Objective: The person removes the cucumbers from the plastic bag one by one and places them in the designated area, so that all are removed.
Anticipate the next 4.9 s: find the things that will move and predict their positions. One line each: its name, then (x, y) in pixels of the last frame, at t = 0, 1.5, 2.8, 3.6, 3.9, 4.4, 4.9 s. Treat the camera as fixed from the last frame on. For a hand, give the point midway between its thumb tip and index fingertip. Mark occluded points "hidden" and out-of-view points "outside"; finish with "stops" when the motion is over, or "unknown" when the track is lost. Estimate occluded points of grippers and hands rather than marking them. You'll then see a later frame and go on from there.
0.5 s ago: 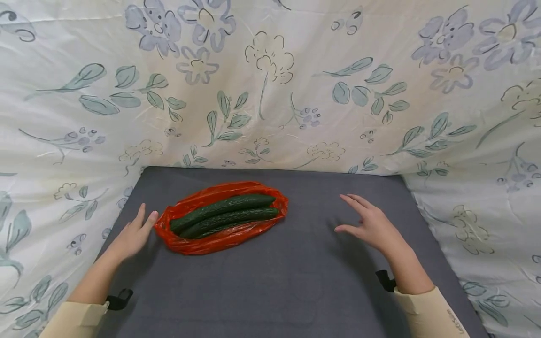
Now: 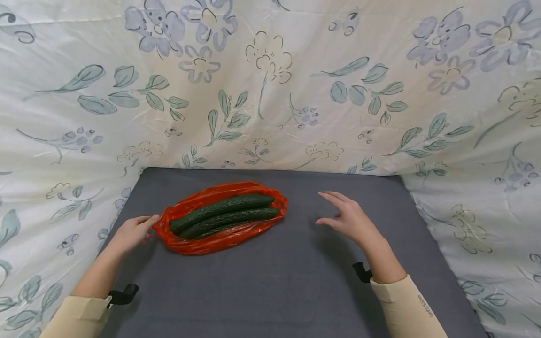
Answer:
dark green cucumber: (221, 207) (221, 207) (220, 207) (222, 205) (226, 202) (231, 196) (243, 192)
left hand: (155, 217) (157, 222) (166, 223) (159, 222) stops
right hand: (320, 209) (253, 197) (240, 202) (245, 199) (248, 195) (255, 192) (267, 188)

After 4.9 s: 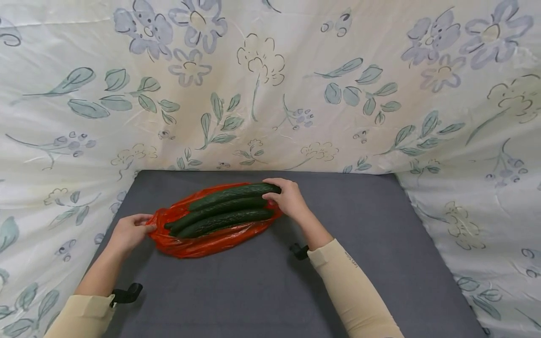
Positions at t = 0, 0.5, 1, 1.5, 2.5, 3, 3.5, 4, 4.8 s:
dark green cucumber: (239, 192) (252, 189) (265, 189) (277, 190) (296, 190) (308, 187) (320, 185) (330, 186) (335, 186)
right hand: (263, 189) (276, 187) (290, 188) (300, 188) (318, 189) (330, 187) (342, 185) (351, 187) (354, 187)

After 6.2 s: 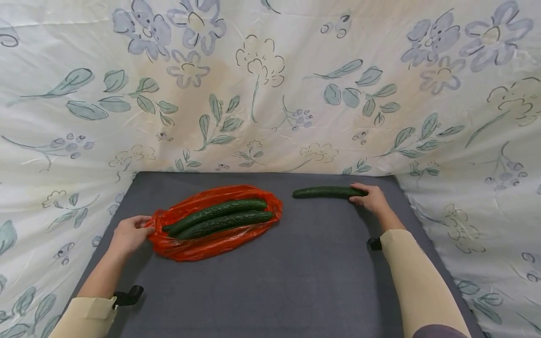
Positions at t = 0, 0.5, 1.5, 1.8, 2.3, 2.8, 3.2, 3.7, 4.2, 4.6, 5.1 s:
right hand: (352, 191) (353, 190) (355, 180) (353, 178) (345, 175) (334, 175) (328, 174) (316, 176) (305, 179) (300, 181) (290, 182)

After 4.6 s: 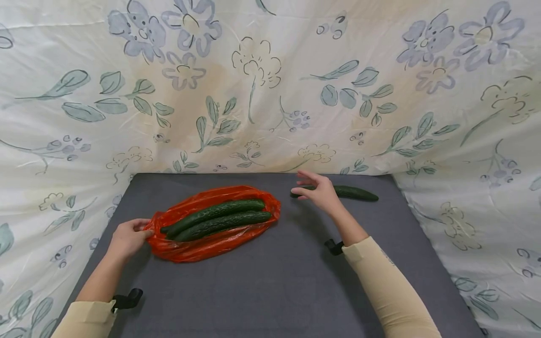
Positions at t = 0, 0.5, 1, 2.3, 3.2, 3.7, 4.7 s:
right hand: (297, 181) (287, 182) (274, 186) (245, 205) (237, 215) (234, 220) (232, 222)

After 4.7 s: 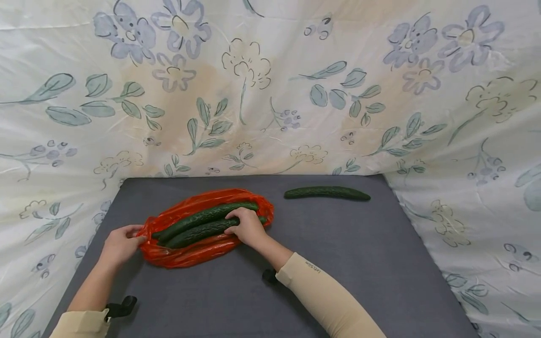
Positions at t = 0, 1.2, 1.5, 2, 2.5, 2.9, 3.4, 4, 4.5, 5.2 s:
dark green cucumber: (216, 227) (217, 213) (223, 206) (233, 200) (245, 198) (256, 196) (269, 195) (282, 193) (294, 194) (310, 193)
right hand: (225, 225) (230, 211) (237, 205) (249, 199) (260, 197) (273, 197) (285, 196) (296, 194) (305, 195) (322, 195)

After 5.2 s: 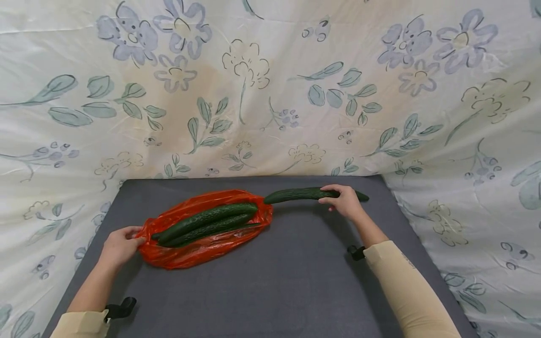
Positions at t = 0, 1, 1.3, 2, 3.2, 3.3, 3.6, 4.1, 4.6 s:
dark green cucumber: (309, 193) (325, 196) (327, 198) stops
right hand: (322, 195) (335, 199) (337, 200) (338, 199) (325, 187) (324, 187) (318, 186) (306, 185) (296, 184)

